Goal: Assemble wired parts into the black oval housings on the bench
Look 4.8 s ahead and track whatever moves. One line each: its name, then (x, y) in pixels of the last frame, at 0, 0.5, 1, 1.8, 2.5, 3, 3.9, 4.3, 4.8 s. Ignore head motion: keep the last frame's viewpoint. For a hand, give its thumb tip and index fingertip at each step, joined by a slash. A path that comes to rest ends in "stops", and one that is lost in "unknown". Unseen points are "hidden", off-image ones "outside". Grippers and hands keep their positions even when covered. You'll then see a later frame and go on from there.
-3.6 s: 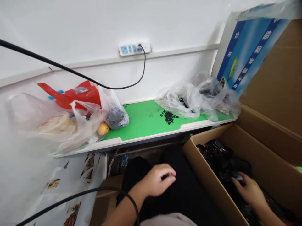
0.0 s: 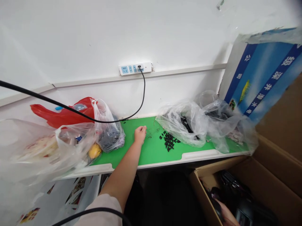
black oval housing with wires: hidden (241, 194) (211, 130) (133, 127) (132, 125) (131, 123) stops
black oval housing with wires: hidden hidden (211, 158) (147, 135) (144, 138) (147, 139) (144, 131) (140, 129) (139, 126)
black oval housing with wires: hidden hidden (230, 140) (150, 121) (146, 123) stops
left hand: (146, 126)/(147, 129) (146, 125)/(146, 128) (148, 126)/(148, 128) (133, 124)/(130, 122) (139, 127)/(138, 131) (146, 135)/(143, 138) (148, 133)/(147, 123) (142, 129)/(144, 125) (143, 129)/(139, 120)
right hand: (211, 197)/(206, 202) (257, 206)/(257, 205) (223, 142)/(218, 140) (153, 115)/(152, 119) (149, 126)/(151, 124) (148, 138)/(153, 135) (144, 132)/(142, 130) (145, 132)/(143, 132) (146, 134)/(143, 133)

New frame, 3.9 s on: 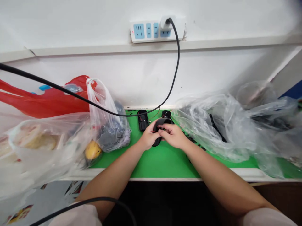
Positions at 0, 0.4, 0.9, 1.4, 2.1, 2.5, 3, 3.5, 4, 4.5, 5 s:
black oval housing with wires: (159, 131) (154, 127) (152, 123) (156, 123) (154, 127) (149, 130) (148, 130) (148, 130) (148, 130) (150, 134) (153, 136)
left hand: (164, 134)/(163, 120) (157, 127)/(159, 121) (158, 128)/(152, 114) (160, 129)/(156, 114) (156, 126)/(158, 121) (151, 121)/(152, 117) (148, 128)/(153, 122) (155, 127)/(153, 122) (153, 124)/(151, 121) (157, 129)/(154, 121) (159, 131)/(159, 128)
right hand: (159, 132)/(156, 128) (161, 132)/(158, 131) (166, 138)/(161, 137) (159, 131)/(156, 129) (184, 112)/(179, 117) (180, 140)/(175, 139) (181, 139)/(176, 139) (181, 139)/(175, 138) (181, 139)/(176, 139) (174, 132)/(168, 127) (168, 128)/(166, 127)

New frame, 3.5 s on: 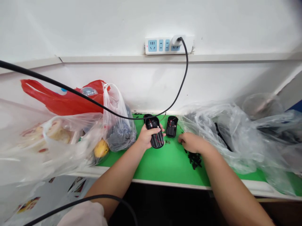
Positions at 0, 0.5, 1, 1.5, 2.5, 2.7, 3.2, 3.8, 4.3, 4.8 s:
black oval housing with wires: (155, 132) (155, 132) (156, 137) (159, 139) (159, 138) (160, 138) (161, 139) (160, 139) (158, 137) (159, 139)
small black plastic part: hidden hidden (174, 130) (171, 131) (172, 132) (169, 133) (168, 134) (166, 136) (166, 134) hidden
left hand: (161, 130)/(159, 125) (159, 127)/(158, 124) (163, 132)/(160, 125) (165, 134)/(165, 131) (165, 135)/(164, 128) (166, 135)/(165, 130) (167, 136)/(163, 125) (167, 137)/(164, 126) (165, 135)/(161, 125) (165, 137)/(162, 127)
right hand: (186, 144)/(179, 143) (186, 145)/(181, 144) (180, 136)/(173, 131) (174, 132)/(171, 131) (173, 131)/(171, 132) (171, 133)/(170, 134) (170, 134)/(169, 135) (167, 136)/(167, 136) (164, 138)/(163, 142) (166, 140)/(163, 141)

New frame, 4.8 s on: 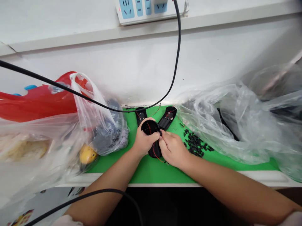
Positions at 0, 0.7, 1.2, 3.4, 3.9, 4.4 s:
black oval housing with wires: (152, 137) (156, 141) (159, 138) hidden hidden hidden
black oval housing with wires: (167, 118) (167, 118) (167, 118) (171, 121) (165, 125) (167, 127)
left hand: (159, 134)/(154, 123) (163, 137)/(163, 130) (168, 146)/(168, 129) unknown
right hand: (160, 138)/(158, 139) (168, 122)/(162, 113) (167, 128)/(162, 118) (179, 108)/(174, 115) (180, 114)/(173, 109) (181, 116)/(171, 109)

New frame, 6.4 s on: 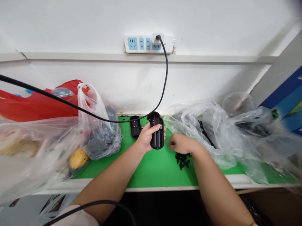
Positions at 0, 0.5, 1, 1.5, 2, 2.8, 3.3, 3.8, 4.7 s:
left hand: (161, 126)/(161, 125) (159, 126)/(160, 126) (160, 128)/(159, 125) (159, 129)/(159, 127) (160, 128)/(156, 124) (159, 126)/(155, 122) (163, 128)/(157, 124) (163, 129)/(157, 123) (162, 130)/(156, 117)
right hand: (172, 147)/(174, 149) (168, 129)/(167, 127) (168, 125)/(167, 126) (168, 125)/(167, 125) (167, 128)/(165, 126) (163, 131)/(161, 127) (166, 128)/(164, 128) (165, 130)/(163, 129) (164, 131)/(163, 130)

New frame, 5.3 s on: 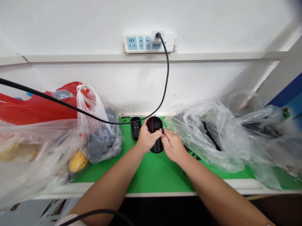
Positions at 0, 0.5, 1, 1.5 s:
black oval housing with wires: (155, 134) (156, 134) (162, 141) (164, 134)
left hand: (161, 131)/(157, 120) (161, 132)/(158, 123) (168, 139)/(166, 126) (172, 142)/(169, 125)
right hand: (162, 135)/(158, 134) (162, 137)/(159, 136) (173, 123)/(165, 117) (170, 126)/(168, 117)

